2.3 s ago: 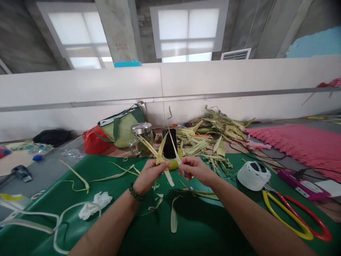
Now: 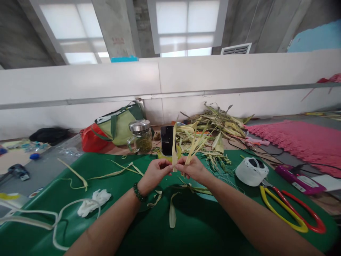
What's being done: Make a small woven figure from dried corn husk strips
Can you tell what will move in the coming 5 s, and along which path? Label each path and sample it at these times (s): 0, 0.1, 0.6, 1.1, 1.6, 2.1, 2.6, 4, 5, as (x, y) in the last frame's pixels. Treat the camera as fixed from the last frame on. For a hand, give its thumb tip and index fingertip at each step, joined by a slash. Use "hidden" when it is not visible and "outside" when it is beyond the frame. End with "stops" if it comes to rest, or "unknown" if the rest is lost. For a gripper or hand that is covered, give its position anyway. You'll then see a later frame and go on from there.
bundle of corn husk strips: (189, 158) (189, 158) (187, 159) (182, 160) (205, 142) (191, 150) (172, 166) (150, 158) (154, 154)
long pale corn husk strip: (175, 148) (175, 148) (174, 150) (165, 151) (84, 132) (77, 177) stops
left hand: (178, 167)/(174, 171) (178, 167)/(174, 170) (175, 168)/(172, 173) (179, 172)/(177, 177) (66, 136)/(67, 141) (167, 155)/(167, 154) (179, 160)/(184, 165) (157, 147)/(162, 157) (169, 154)/(166, 160)
right hand: (172, 167)/(177, 169) (172, 167)/(177, 170) (173, 168)/(179, 173) (177, 169)/(179, 172) (192, 147)/(197, 151) (181, 161)/(186, 162) (168, 186)/(171, 186) (166, 174)/(171, 180) (172, 172)/(174, 165)

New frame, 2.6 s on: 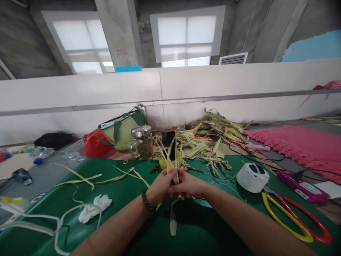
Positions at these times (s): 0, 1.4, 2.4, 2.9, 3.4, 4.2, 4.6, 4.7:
bundle of corn husk strips: (173, 171) (152, 163) (156, 159) (157, 160) (156, 159) (161, 160) stops
left hand: (180, 165)/(185, 170) (159, 152)/(163, 162) (170, 159)/(167, 165) (171, 160)/(171, 167) (172, 160)/(170, 167) (176, 165)/(175, 169) stops
right hand: (169, 191)/(172, 192) (167, 179)/(173, 185) (174, 177)/(175, 171) (173, 180)/(180, 175) (175, 173)/(176, 176) (171, 177)/(172, 183) (173, 189)/(175, 185) (172, 189)/(174, 186)

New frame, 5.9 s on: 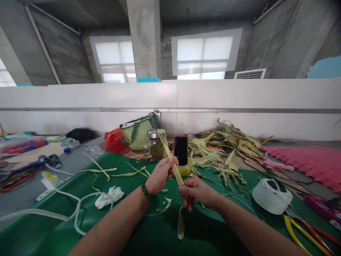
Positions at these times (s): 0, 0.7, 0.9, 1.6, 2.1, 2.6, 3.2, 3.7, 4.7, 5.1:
bundle of corn husk strips: (173, 164) (188, 181) (188, 177) (184, 183) (185, 180) (173, 164) (164, 165) (167, 165) (168, 165) (170, 165)
thin wispy husk sliver: hidden hidden hidden (208, 170) (209, 159) (201, 192) (186, 250) stops
left hand: (178, 156)/(177, 164) (196, 184)/(185, 187) (194, 180)/(181, 184) (195, 183)/(182, 184) (199, 182)/(187, 183) (180, 160)/(174, 164) (163, 152)/(164, 156) (166, 155)/(168, 159) (168, 156)/(170, 160) (170, 155)/(171, 162)
right hand: (177, 188)/(183, 196) (206, 154)/(199, 160) (209, 151)/(202, 159) (216, 145)/(214, 156) (214, 140)/(212, 152) (210, 151)/(213, 160) (178, 209)/(183, 199) (171, 191)/(175, 187) (173, 188)/(176, 190) (178, 174)/(180, 181)

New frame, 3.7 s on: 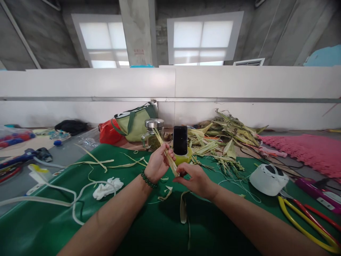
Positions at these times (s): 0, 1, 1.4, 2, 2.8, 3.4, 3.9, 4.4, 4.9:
bundle of corn husk strips: (167, 154) (169, 154) (171, 154) (173, 159) (184, 178) (182, 174) (189, 168) (167, 157) (172, 159)
left hand: (166, 144)/(168, 147) (168, 145)/(170, 148) (170, 144)/(171, 151) (173, 142)/(174, 152) (195, 165)/(191, 175) (196, 166)/(193, 175) (197, 168)/(190, 177) (175, 146)/(172, 152) (180, 147)/(176, 155)
right hand: (172, 179)/(176, 176) (174, 176)/(177, 178) (179, 162)/(180, 170) (173, 175)/(180, 185) (190, 162)/(194, 164) (190, 166)/(191, 166) (189, 168)/(191, 167) (213, 160)/(208, 162) (239, 167)/(233, 169)

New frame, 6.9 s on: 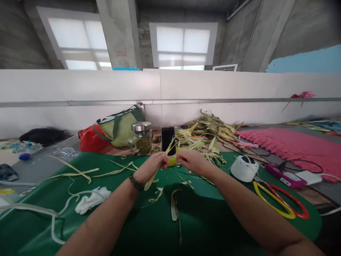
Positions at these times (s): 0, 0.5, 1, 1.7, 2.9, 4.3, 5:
bundle of corn husk strips: (159, 165) (163, 168) (163, 168) (178, 177) (161, 168) (163, 152) (183, 192)
thin green thread: (174, 156) (173, 160) (174, 163) (183, 168) (174, 158) (181, 148) (191, 170)
left hand: (170, 154)/(167, 163) (174, 158)/(171, 166) (173, 156)/(171, 163) (185, 176)/(175, 185) (172, 158)/(166, 163) (166, 150)/(166, 158) (181, 191)/(175, 199)
right hand: (179, 158)/(178, 161) (176, 162)/(176, 164) (177, 163)/(177, 167) (182, 161)/(183, 163) (171, 161)/(169, 159) (185, 152)/(180, 147) (188, 160)/(189, 163)

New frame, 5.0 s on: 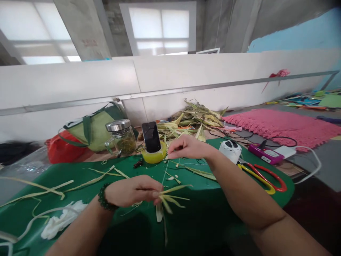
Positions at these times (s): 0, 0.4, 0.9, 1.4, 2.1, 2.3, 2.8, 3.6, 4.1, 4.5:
bundle of corn husk strips: (162, 195) (124, 157) (142, 170) (144, 158) (132, 178) (127, 168) (142, 165) (166, 208) (119, 165) (143, 175)
thin green thread: (166, 171) (159, 135) (154, 155) (151, 156) (159, 155) (159, 144) (152, 156) (172, 185) (156, 142) (153, 160)
left hand: (160, 194)/(153, 204) (134, 145)/(129, 153) (154, 154)/(149, 163) (149, 153)/(147, 163) (138, 174)/(137, 187) (134, 157)/(130, 166) (152, 154)/(148, 165) (161, 210)/(159, 226) (126, 155)/(121, 165) (155, 158)/(153, 167)
right hand: (168, 158)/(169, 160) (185, 134)/(183, 132) (156, 157)/(157, 158) (155, 159)/(157, 163) (172, 145)/(175, 148) (176, 139)/(175, 139) (154, 158)/(155, 162) (177, 169)/(179, 172) (182, 137)/(186, 141) (153, 163)/(150, 162)

